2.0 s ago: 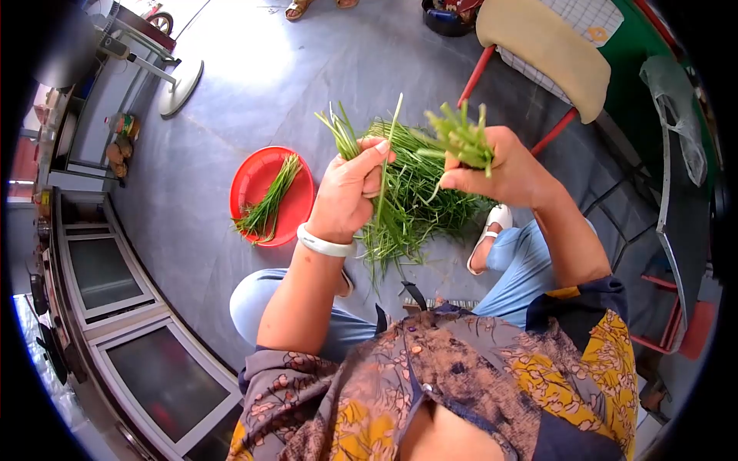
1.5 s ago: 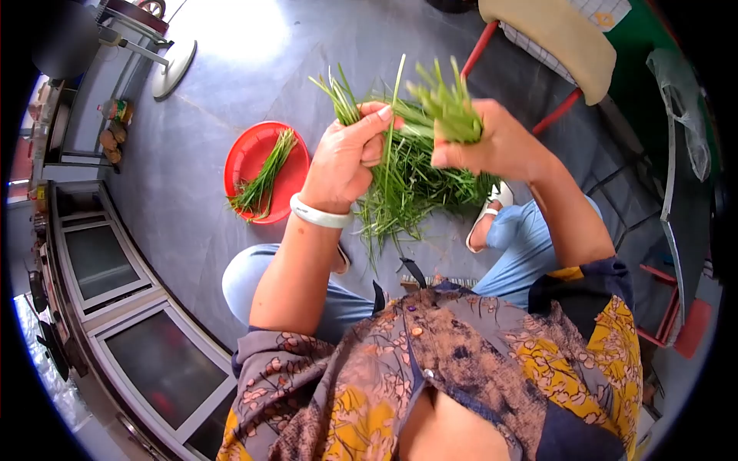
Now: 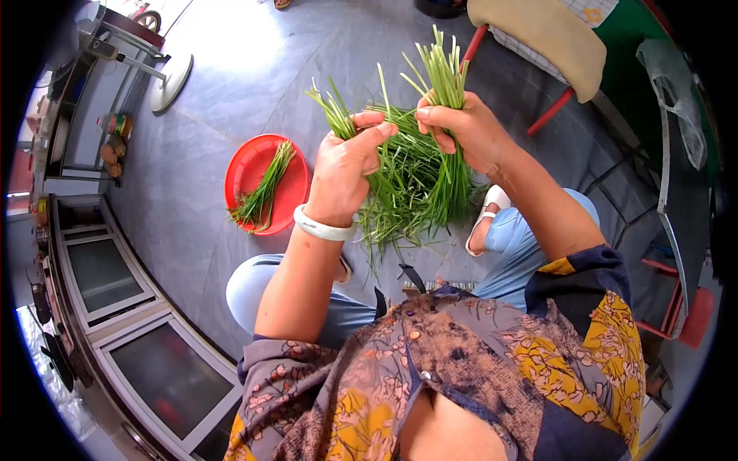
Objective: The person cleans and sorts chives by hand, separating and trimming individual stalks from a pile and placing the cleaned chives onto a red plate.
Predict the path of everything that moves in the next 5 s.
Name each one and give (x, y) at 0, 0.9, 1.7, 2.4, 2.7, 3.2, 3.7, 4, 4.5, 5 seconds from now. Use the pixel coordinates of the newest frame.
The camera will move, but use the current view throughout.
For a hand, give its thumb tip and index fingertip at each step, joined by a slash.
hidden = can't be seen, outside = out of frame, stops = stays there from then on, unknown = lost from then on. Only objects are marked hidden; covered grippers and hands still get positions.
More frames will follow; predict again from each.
thick bunch of chives: (450, 127) (461, 122) (449, 124) (451, 127) (451, 124) (449, 127) (459, 122) (457, 124) (503, 98) (509, 99)
thin bunch of chives: (349, 136) (331, 138) (374, 143) (381, 145) (384, 145) (378, 151) (386, 155) (388, 160) (384, 168) (367, 176)
left hand: (383, 127)/(380, 118) (356, 123)/(359, 115) (397, 127)/(416, 131) (411, 139)/(422, 136) (412, 140)/(422, 140) (398, 141)/(410, 142) (407, 148)/(427, 147) (413, 142)/(427, 155) (408, 156)/(421, 169) (376, 142)/(390, 149)
right hand: (422, 112)/(421, 117) (439, 138)/(448, 144) (418, 106)/(422, 118) (421, 108)/(423, 126) (419, 110)/(421, 124) (417, 123)/(418, 131) (431, 99)/(433, 109) (425, 98)/(432, 113) (498, 42)/(498, 56) (522, 35)/(516, 39)

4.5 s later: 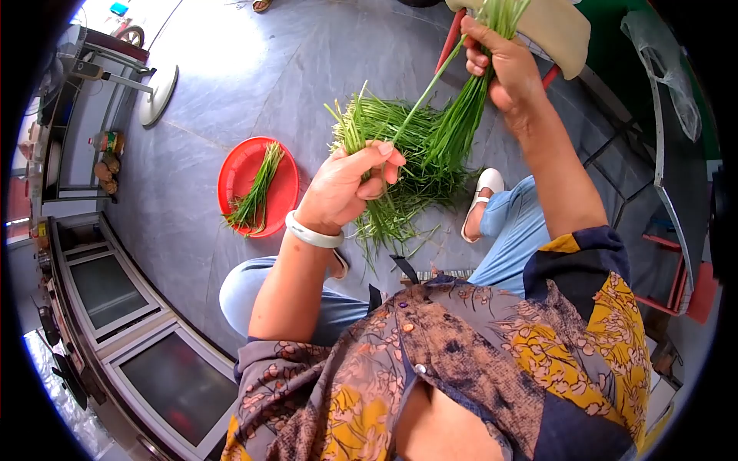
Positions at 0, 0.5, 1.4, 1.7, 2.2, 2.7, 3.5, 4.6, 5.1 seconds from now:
thick bunch of chives: (479, 78) (485, 79) (433, 109) (402, 113) (406, 111) (453, 96) (453, 95) (422, 92) (457, 75)
thin bunch of chives: (360, 161) (345, 170) (360, 173) (367, 172) (374, 169) (347, 178) (351, 149) (349, 151) (326, 152)
left hand: (383, 147)/(397, 159) (351, 136)/(367, 142) (373, 166)/(387, 142) (380, 166)/(394, 144) (391, 151)/(404, 149) (347, 145)/(358, 151) (378, 134)/(386, 124) (380, 135)/(381, 132) (350, 132)/(351, 133)
right hand: (467, 21)/(469, 36) (492, 12)/(486, 17) (407, 105)/(394, 112) (374, 130)/(373, 136) (381, 125)/(381, 133) (427, 66)/(426, 82) (419, 70)/(418, 80) (400, 106)/(396, 102) (424, 85)/(425, 83)

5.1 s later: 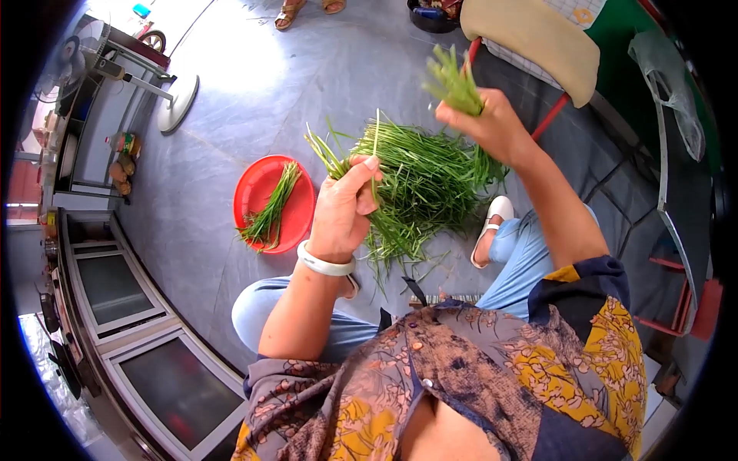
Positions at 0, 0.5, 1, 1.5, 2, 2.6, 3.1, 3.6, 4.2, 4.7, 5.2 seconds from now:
thick bunch of chives: (470, 109) (446, 142) (439, 144) (444, 136) (465, 112) (440, 153) (440, 147) (444, 147) (446, 143) (446, 145) (460, 138)
thin bunch of chives: (346, 179) (344, 177) (366, 175) (364, 178) (353, 174) (350, 168) (370, 172) (375, 177) (381, 176) (379, 175) (359, 178)
left hand: (369, 161)/(370, 162) (369, 157)/(371, 160) (393, 165)/(399, 163) (393, 165)/(398, 167) (376, 157)/(386, 161) (367, 147)/(378, 149) (394, 155)/(404, 158) (404, 172)/(412, 170) (410, 172)/(415, 176) (400, 171)/(409, 171) (386, 163)/(388, 160)
right hand: (439, 119)/(441, 116) (415, 167)/(420, 163) (408, 154)/(404, 162) (415, 150)/(414, 151) (438, 129)/(450, 133) (419, 169)/(426, 172) (408, 137)/(406, 147) (415, 137)/(407, 144) (415, 143)/(407, 150) (414, 146)/(418, 159) (429, 123)/(422, 131)

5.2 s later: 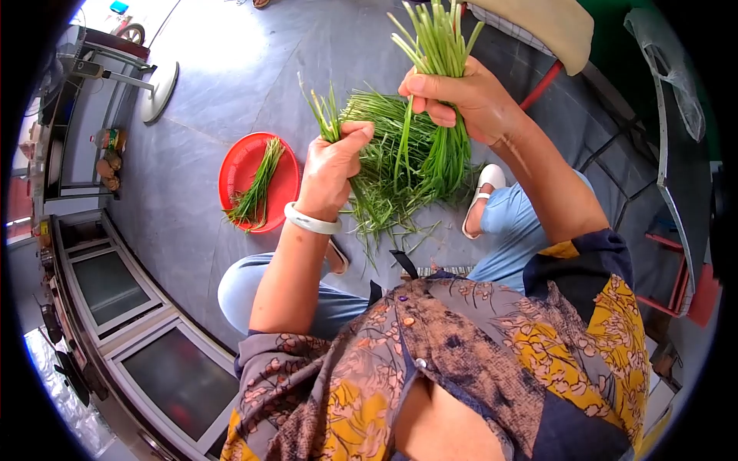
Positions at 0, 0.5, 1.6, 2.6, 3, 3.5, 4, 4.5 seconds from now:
thick bunch of chives: (445, 98) (445, 92) (499, 69) (441, 112) (402, 131) (478, 77) (534, 41) (539, 26)
thin bunch of chives: (339, 148) (358, 149) (346, 172) (352, 146) (346, 149) (327, 156) (328, 169) (332, 160)
left hand: (367, 130)/(370, 127) (389, 139)/(402, 143) (363, 159)/(375, 165) (383, 157)/(381, 137) (367, 136)/(375, 131) (352, 138)/(355, 140) (343, 149)/(354, 162) (348, 142)/(362, 156)
right hand: (410, 82)/(403, 92) (405, 75)/(409, 89) outside/(501, 5) (413, 119)/(412, 116) (373, 137)/(362, 130) outside/(467, 8) (601, 7)/(603, 10) (620, 22)/(620, 22)

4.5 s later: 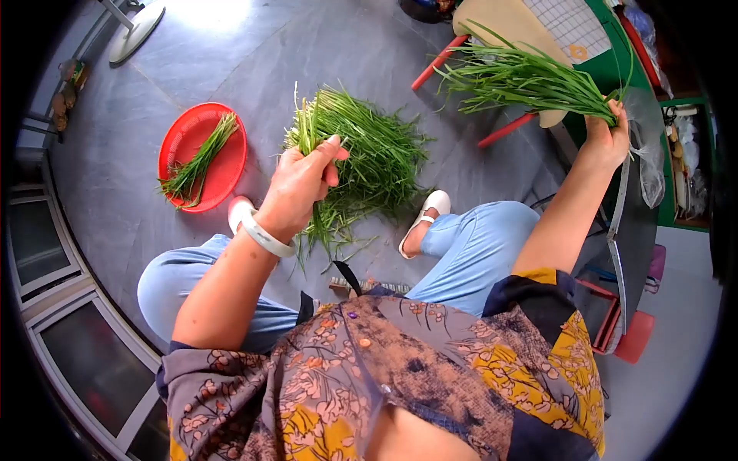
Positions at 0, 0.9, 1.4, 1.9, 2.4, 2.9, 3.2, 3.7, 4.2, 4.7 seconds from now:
thick bunch of chives: (542, 85) (408, 65) (315, 176) hidden (696, 254) (697, 250) (708, 234) (49, 106) (129, 155) (166, 158)
thin bunch of chives: (309, 156) (210, 156) (226, 115) (242, 139) (257, 149) (250, 144) (211, 144) hidden hidden hidden
left hand: (334, 140)/(342, 159) (226, 131)/(241, 136) (234, 105)/(250, 106) (254, 85)/(268, 88) (266, 98)/(277, 99) (265, 93)/(276, 97) (223, 96)/(238, 98) unknown
right hand: (619, 106)/(619, 106) (377, 77)/(386, 79) (323, 204)/(325, 183) (668, 219)/(677, 202) (651, 249)/(652, 245) (656, 243)/(657, 242) (642, 149)/(648, 143) unknown

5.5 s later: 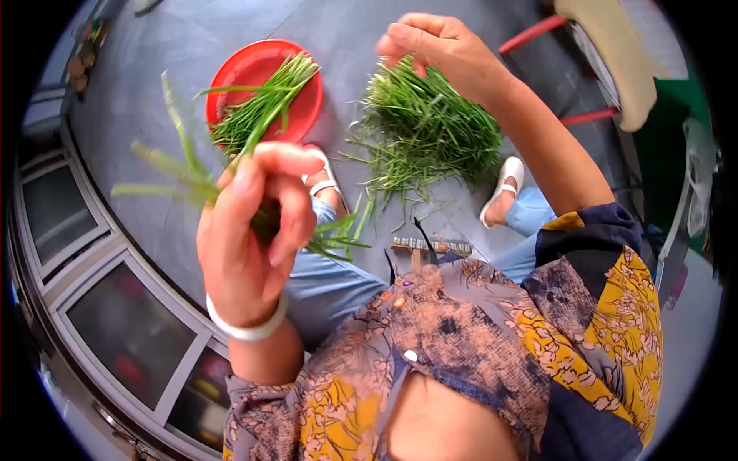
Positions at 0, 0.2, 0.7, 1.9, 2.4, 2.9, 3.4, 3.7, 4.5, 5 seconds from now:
thin bunch of chives: (248, 207) (388, 129) (440, 117) (393, 105) (405, 106) (364, 85) (420, 100) (430, 100) (442, 115) (440, 115)
single chive leaf: hidden hidden (482, 109) (533, 57) (552, 37) hidden hidden hidden hidden hidden
left hand: (234, 164)/(311, 163) (416, 123)/(434, 140) (456, 109)/(472, 105) (406, 90)/(413, 87) (419, 96)/(423, 99) (372, 65)/(381, 71) (424, 93)/(431, 103) (439, 97)/(450, 107) (450, 110)/(462, 121) (449, 112)/(459, 122)
right hand: (391, 37)/(383, 51) (415, 114)/(386, 103) (497, 97)/(484, 102) (567, 80)/(548, 72) (583, 73)/(567, 60) (500, 130)/(484, 124) (481, 70)/(434, 75) (488, 58)/(472, 54) (505, 62)/(497, 56) (526, 67)/(507, 56)

